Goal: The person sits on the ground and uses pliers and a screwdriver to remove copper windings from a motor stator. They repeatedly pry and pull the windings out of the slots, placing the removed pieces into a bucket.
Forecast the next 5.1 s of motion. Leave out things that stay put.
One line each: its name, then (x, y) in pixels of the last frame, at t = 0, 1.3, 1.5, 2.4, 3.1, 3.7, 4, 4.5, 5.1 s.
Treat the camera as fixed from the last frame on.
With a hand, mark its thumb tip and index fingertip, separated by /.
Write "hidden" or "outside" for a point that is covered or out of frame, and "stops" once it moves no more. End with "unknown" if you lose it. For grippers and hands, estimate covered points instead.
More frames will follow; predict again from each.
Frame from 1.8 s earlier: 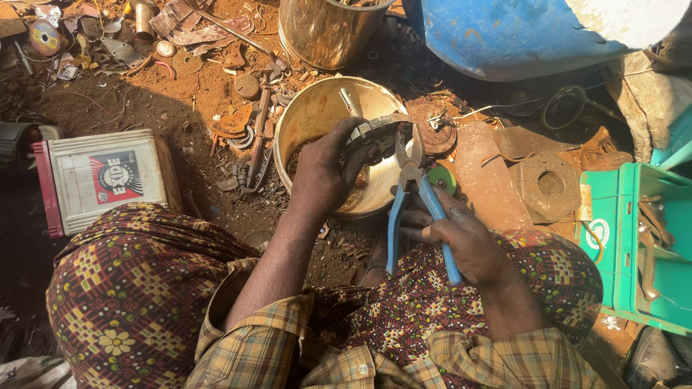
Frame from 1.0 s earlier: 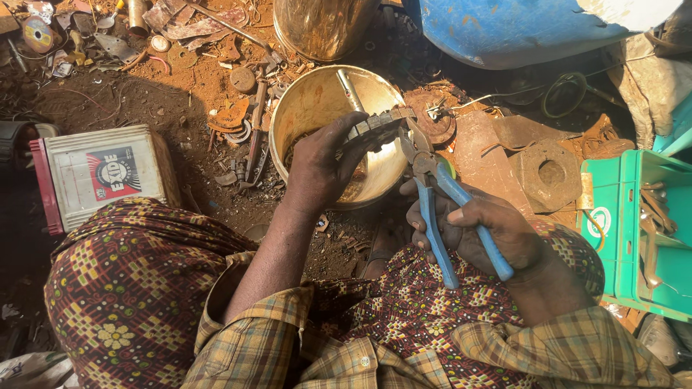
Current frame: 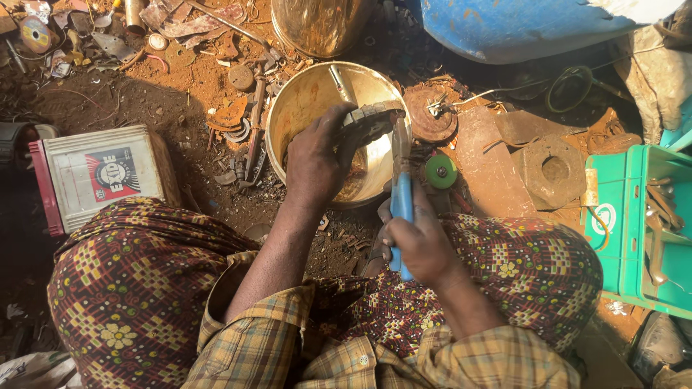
round motor stator with copper windings: (370, 121) (371, 124) (372, 127) (371, 129) (335, 87) (336, 100) (342, 103) (345, 107) (338, 105)
blue-handled pliers: (401, 189) (406, 189) (416, 197) (402, 195) (386, 214) (384, 210) (379, 210) (409, 200) (411, 200)
left hand: (362, 134)/(352, 111) (358, 137)/(349, 110) (359, 139)/(353, 113) (363, 140)/(354, 116) (321, 107)/(305, 75) (332, 118)/(312, 97) (337, 118)/(321, 98) (341, 122)/(327, 96) (332, 119)/(314, 89)
right hand: (392, 224)/(388, 187) (396, 221)/(388, 192) (429, 230)/(396, 196) (403, 224)/(389, 196) (370, 239)/(371, 218) (388, 226)/(383, 218) (383, 233)/(375, 222) (419, 214)/(408, 188) (427, 219)/(416, 214)

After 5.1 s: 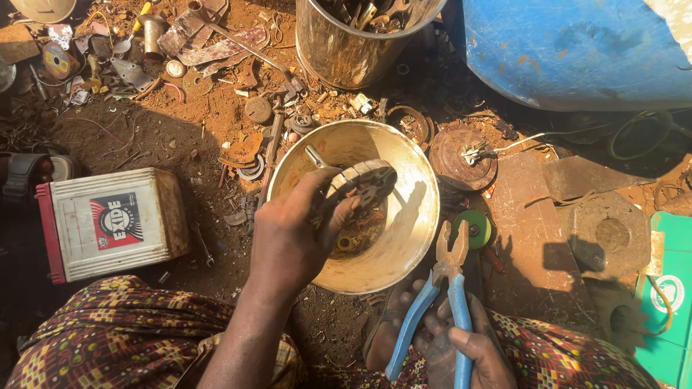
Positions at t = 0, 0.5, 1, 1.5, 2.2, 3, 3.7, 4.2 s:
round motor stator with copper windings: (358, 190) (323, 188) (339, 193) (344, 205) (373, 215) (381, 227) (379, 219) (381, 210)
blue-handled pliers: (442, 297) (437, 299) (438, 303) (440, 294) (424, 314) (444, 324) (417, 324) (406, 296)
left hand: (350, 207)/(330, 170) (308, 198)/(292, 178) (334, 221)/(309, 166) (320, 209)/(324, 188) (374, 238)/(365, 201) (372, 244)/(372, 209) (370, 243)/(368, 200) (371, 235)/(370, 194)
right hand: (461, 332)/(446, 312) (442, 333)/(425, 312) (396, 318)/(379, 298) (401, 325)/(378, 294) outside/(419, 297) outside/(437, 311) outside/(394, 315) (390, 351)/(403, 282)

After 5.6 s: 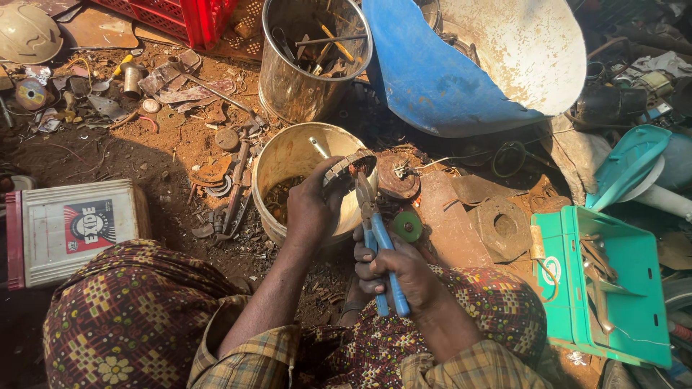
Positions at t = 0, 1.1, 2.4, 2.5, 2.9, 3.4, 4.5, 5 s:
round motor stator with copper windings: (349, 170) (332, 159) (337, 153) (336, 155) (350, 166) stops
blue-handled pliers: (375, 234) (375, 233) (369, 243) (382, 237) (393, 215) (394, 216) (375, 219) (373, 218)
left hand: (347, 182)/(341, 159) (331, 177)/(316, 152) (337, 158)/(329, 147) (334, 161)/(327, 151) (346, 180)/(339, 156) (351, 181)/(344, 158) (348, 179)/(338, 156) (346, 178)/(339, 155)
right hand: (377, 267)/(361, 241) (378, 248)/(382, 232) (377, 259)/(368, 245) (392, 262)/(379, 238) (410, 250)/(395, 227) (415, 250)/(392, 212) (368, 254)/(375, 222) (363, 248)/(380, 215)

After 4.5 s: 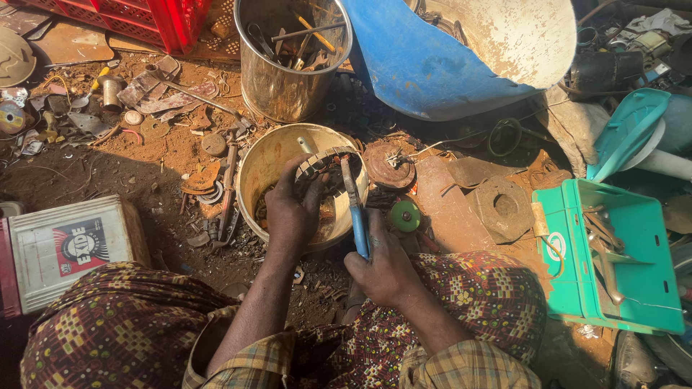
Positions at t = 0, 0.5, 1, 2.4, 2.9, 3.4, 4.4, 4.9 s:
round motor stator with copper windings: (328, 171) (329, 169) (331, 174) (303, 159) (296, 161) (306, 160) (313, 183) (315, 188)
blue-handled pliers: (357, 218) (355, 217) (378, 223) (338, 236) (338, 237) (378, 232) (397, 191) hidden
left hand: (325, 179)/(313, 157) (322, 179)/(313, 155) (328, 184)/(322, 161) (299, 170)/(284, 149) (295, 166)/(280, 152) (299, 165)/(290, 155) (307, 191)/(308, 169) (315, 189)/(301, 178)
right hand: (352, 256)/(357, 222) (348, 249)/(362, 214) (393, 251)/(367, 212) (332, 253)/(336, 241) (337, 253)/(334, 252) (388, 239)/(374, 222) (390, 196)/(397, 198) (369, 205)/(372, 206)

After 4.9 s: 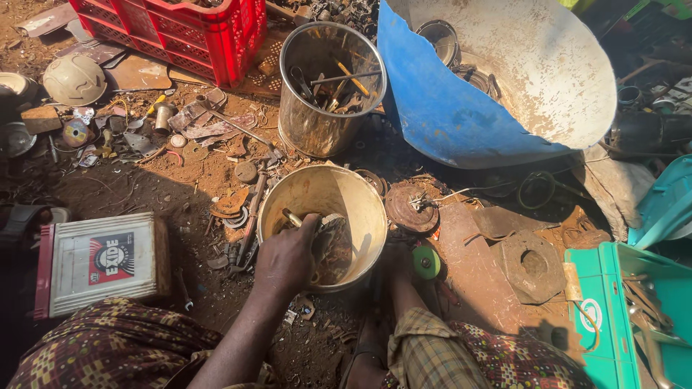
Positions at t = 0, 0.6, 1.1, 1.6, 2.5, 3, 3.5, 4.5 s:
round motor stator with copper windings: (327, 236) (332, 250) (332, 244) (331, 243) (326, 236) (321, 233) (326, 210) (304, 212)
left hand: (326, 237)/(314, 224) (328, 251)/(314, 235) (328, 248)/(314, 236) (325, 247)/(311, 227) (323, 242)/(307, 225) (324, 210)/(295, 194) (297, 203)/(294, 192) (304, 210)/(293, 194)
right hand: (384, 251)/(388, 252) (347, 252)/(358, 237) (343, 241)/(355, 240) (353, 247)/(361, 248) (347, 239)/(345, 211) (350, 223)/(349, 219) (364, 210)/(358, 201) (379, 265)/(384, 256)

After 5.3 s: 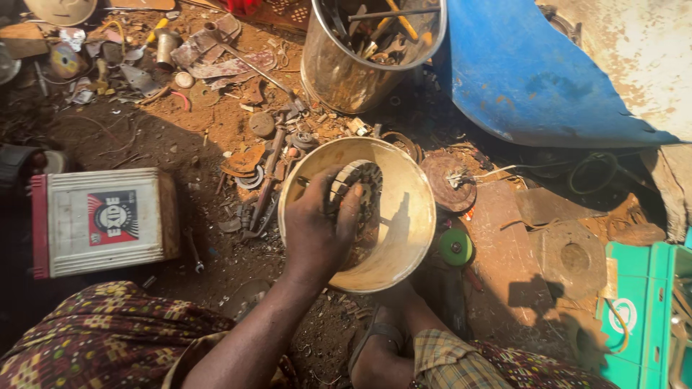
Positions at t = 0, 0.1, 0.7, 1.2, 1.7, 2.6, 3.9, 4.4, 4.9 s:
round motor stator with copper windings: (355, 191) (361, 191) (375, 195) (362, 190) (358, 198) (353, 209) (427, 198) (381, 195) (364, 182)
red-handled screwdriver: (474, 279) (474, 279) (474, 279) hidden hidden hidden (520, 273) (448, 260) (425, 248)
left hand: (355, 191)/(342, 171) (366, 191)/(353, 170) (383, 201)/(373, 180) (366, 193)/(356, 175) (358, 189)/(346, 171) (351, 204)/(336, 188) (412, 165)/(409, 153) (370, 172)/(367, 154) (365, 171)/(354, 140)
right hand: (371, 287)/(369, 277) (355, 302)/(352, 292) (306, 321)/(303, 310) (383, 280)/(381, 271) (530, 245)/(527, 238) (466, 285)/(472, 274) (597, 354)/(575, 342) (530, 328)/(501, 340) (492, 311)/(475, 328)

